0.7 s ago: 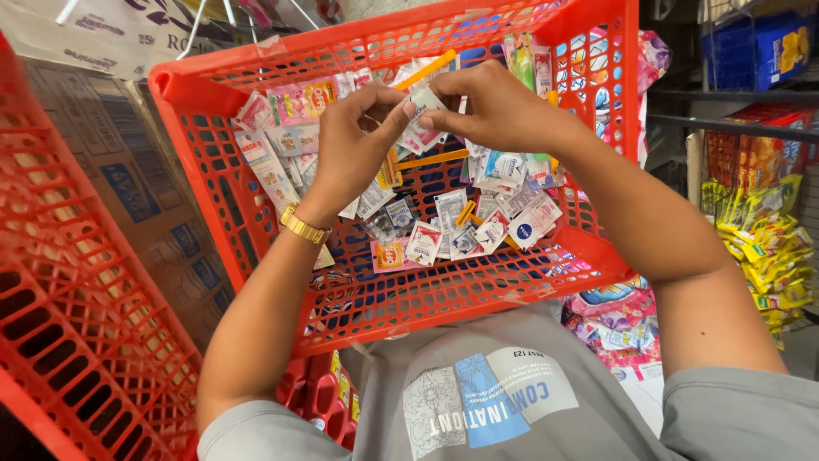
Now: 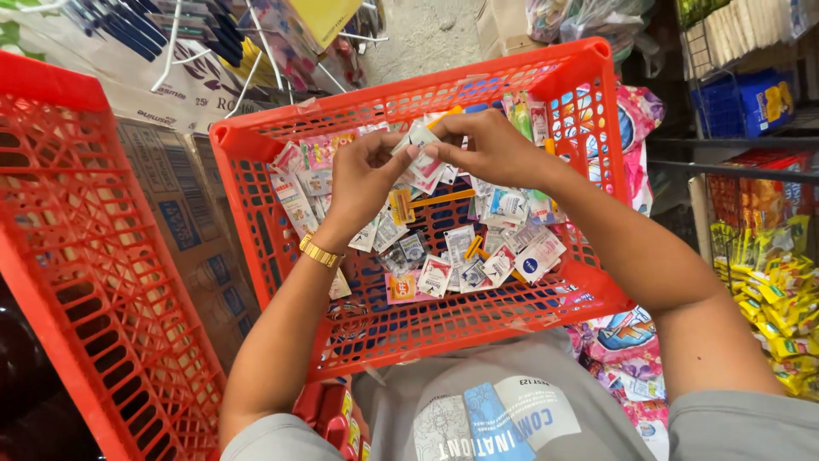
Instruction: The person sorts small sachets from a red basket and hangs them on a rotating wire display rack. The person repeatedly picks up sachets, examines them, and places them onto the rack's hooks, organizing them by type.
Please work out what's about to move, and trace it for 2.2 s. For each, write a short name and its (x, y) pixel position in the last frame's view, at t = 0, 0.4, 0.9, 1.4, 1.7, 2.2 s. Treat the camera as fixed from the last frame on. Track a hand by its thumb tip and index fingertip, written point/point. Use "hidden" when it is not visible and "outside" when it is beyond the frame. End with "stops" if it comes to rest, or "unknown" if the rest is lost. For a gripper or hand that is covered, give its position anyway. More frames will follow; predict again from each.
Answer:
small white and pink sachet: (420, 140) (418, 142) (415, 150) outside hidden hidden
left hand: (413, 149)/(413, 145) (415, 154)/(414, 152) (405, 158)/(404, 153) outside unknown
right hand: (429, 151)/(429, 149) (428, 147)/(427, 142) (425, 145)/(419, 131) outside unknown

